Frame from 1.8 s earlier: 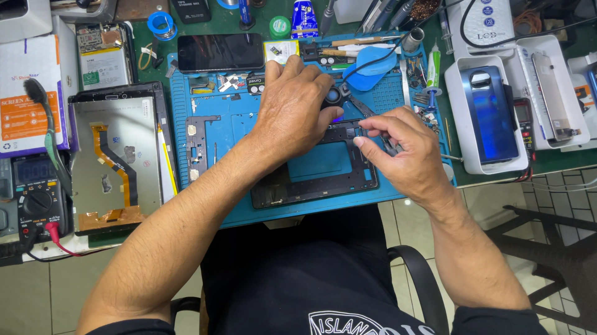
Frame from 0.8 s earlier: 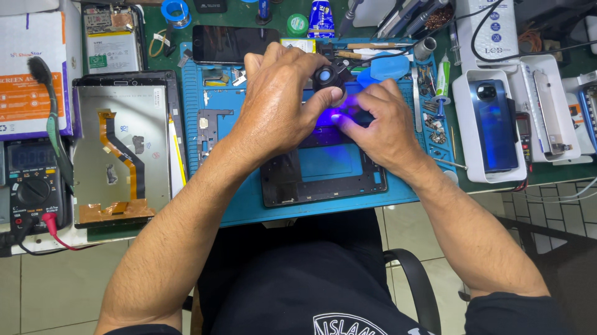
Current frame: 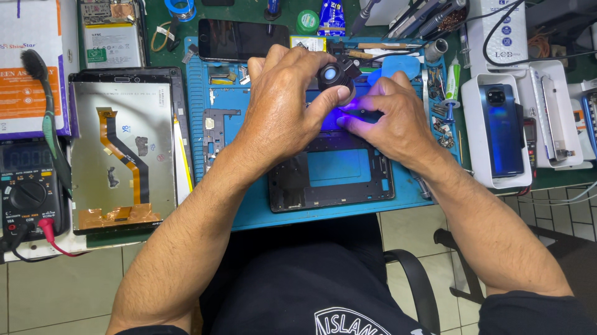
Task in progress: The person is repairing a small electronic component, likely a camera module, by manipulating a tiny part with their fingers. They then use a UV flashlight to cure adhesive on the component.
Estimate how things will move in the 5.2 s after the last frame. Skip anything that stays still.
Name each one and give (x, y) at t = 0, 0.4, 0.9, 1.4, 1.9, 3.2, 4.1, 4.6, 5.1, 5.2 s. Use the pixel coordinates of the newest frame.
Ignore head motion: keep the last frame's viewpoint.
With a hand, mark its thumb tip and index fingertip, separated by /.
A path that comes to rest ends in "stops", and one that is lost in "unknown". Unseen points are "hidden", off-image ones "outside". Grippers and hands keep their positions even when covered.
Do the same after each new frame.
small black UV lamp with cable: (333, 74) (333, 75) (333, 77) (334, 79) (334, 78) (332, 78) (335, 81) (339, 83) (328, 84) (331, 87)
left hand: (348, 90)/(335, 65) (347, 90)/(335, 64) (348, 92)/(335, 66) (348, 94)/(336, 65) (348, 93)/(337, 63) (346, 93)/(335, 62) (350, 97)/(338, 64) (352, 99)/(340, 67) (331, 99)/(325, 66) (335, 104)/(330, 71)
right hand: (340, 122)/(346, 108) (341, 120)/(348, 108) (340, 121)/(346, 106) (341, 122)/(345, 106) (342, 121)/(346, 106) (352, 112)/(352, 117) (361, 111)/(363, 112) (359, 109)/(371, 116) (348, 112)/(355, 110) (351, 110)/(358, 110)

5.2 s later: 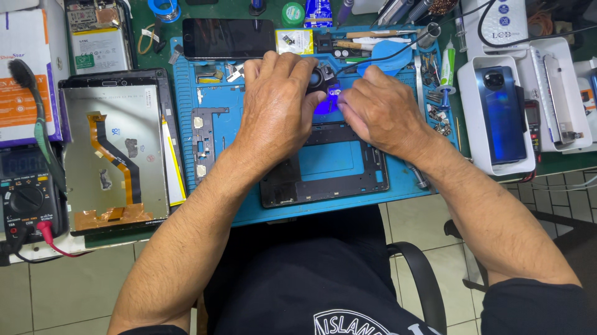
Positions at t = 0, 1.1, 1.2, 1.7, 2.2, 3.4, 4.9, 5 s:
small black UV lamp with cable: (317, 78) (332, 94) stops
tiny electronic component: hidden (348, 135) (342, 143) (335, 159) (338, 156) (365, 161) (342, 159) (342, 160)
thin metal precision screwdriver: (458, 157) (458, 157) (458, 157) (458, 157) (458, 157) (452, 146) (352, 165) (352, 166)
left hand: (322, 95)/(315, 61) (342, 128)/(338, 143) (337, 136)/(335, 151) (327, 160)/(326, 170) (333, 159)/(336, 166) (362, 162)/(366, 169) (341, 161)/(348, 165) (341, 161)/(348, 165)
right hand: (341, 101)/(348, 100) (360, 136)/(363, 131) (353, 143)/(356, 138) (346, 153)/(352, 153) (479, 139)/(479, 136) (448, 155)/(453, 148) (355, 173)/(355, 166) (355, 173)/(355, 165)

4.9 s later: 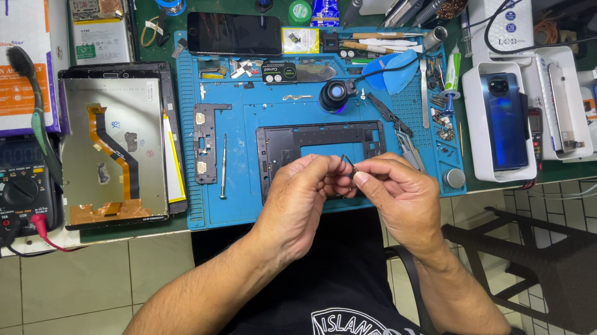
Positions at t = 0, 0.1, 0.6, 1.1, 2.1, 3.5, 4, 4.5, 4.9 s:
tiny electronic component: (342, 160) (342, 160) (339, 159) (339, 159) (337, 159) (338, 162) (346, 158) (355, 153) (360, 169)
thin metal precision screwdriver: (353, 167) (352, 167) (349, 166) (351, 166) (348, 166) (354, 167) (449, 149) (452, 154) (454, 158)
left hand: (342, 161)/(348, 166) (342, 161)/(348, 166) (341, 160)/(346, 165) (341, 158)/(347, 165) (340, 157)/(345, 165) (337, 162)/(347, 167) (337, 158)/(344, 162) (344, 156)/(351, 165) (344, 169)/(354, 180)
right hand: (355, 174)/(356, 167) (355, 174)/(355, 167) (354, 173)/(353, 164) (352, 173)/(353, 165) (352, 174)/(353, 164) (358, 173)/(352, 168) (453, 144)/(451, 145) (437, 152)/(438, 141) (362, 168)/(360, 158)

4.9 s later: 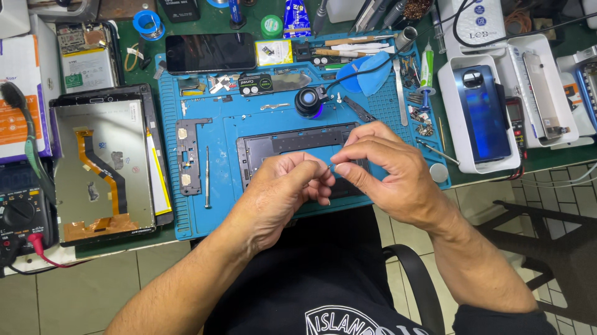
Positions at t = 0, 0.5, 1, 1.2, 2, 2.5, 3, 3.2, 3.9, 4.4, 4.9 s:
small black UV lamp with cable: (309, 100) (309, 100) (309, 100) (309, 100) (311, 98) (305, 76) (298, 81) (299, 82) (306, 90) (320, 102) (323, 101)
tiny electronic component: (331, 168) (330, 177) (342, 123) (331, 109) (323, 110) (323, 104) (318, 105) (318, 104) (323, 99) hidden hidden
left hand: (321, 170)/(331, 180) (322, 182)/(326, 192) (292, 121)/(297, 128) (283, 105)/(285, 110) (320, 115)/(299, 90) (318, 92)/(297, 69) (312, 95)/(291, 67) (312, 97)/(291, 69) (317, 106)/(301, 78) (324, 116)/(315, 83) (326, 118)/(321, 75)
right hand: (337, 168)/(334, 159) (336, 180)/(338, 175) (346, 123)/(346, 126) (334, 108)/(335, 111) (329, 110)/(330, 114) (325, 109)/(328, 111) (322, 109)/(325, 113) (321, 109)/(328, 118) (335, 109)/(335, 109) (376, 113)/(375, 112) (384, 123)/(384, 120)

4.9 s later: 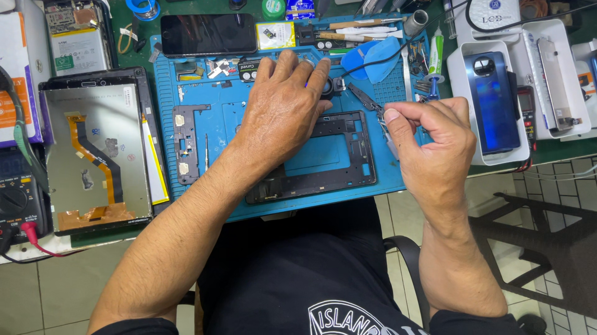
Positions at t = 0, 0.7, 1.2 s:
left hand: (330, 105)/(325, 58) (210, 138)/(207, 124) (253, 205)/(243, 185)
right hand: (391, 110)/(391, 107) (412, 158)/(403, 141) (382, 161)/(375, 143)

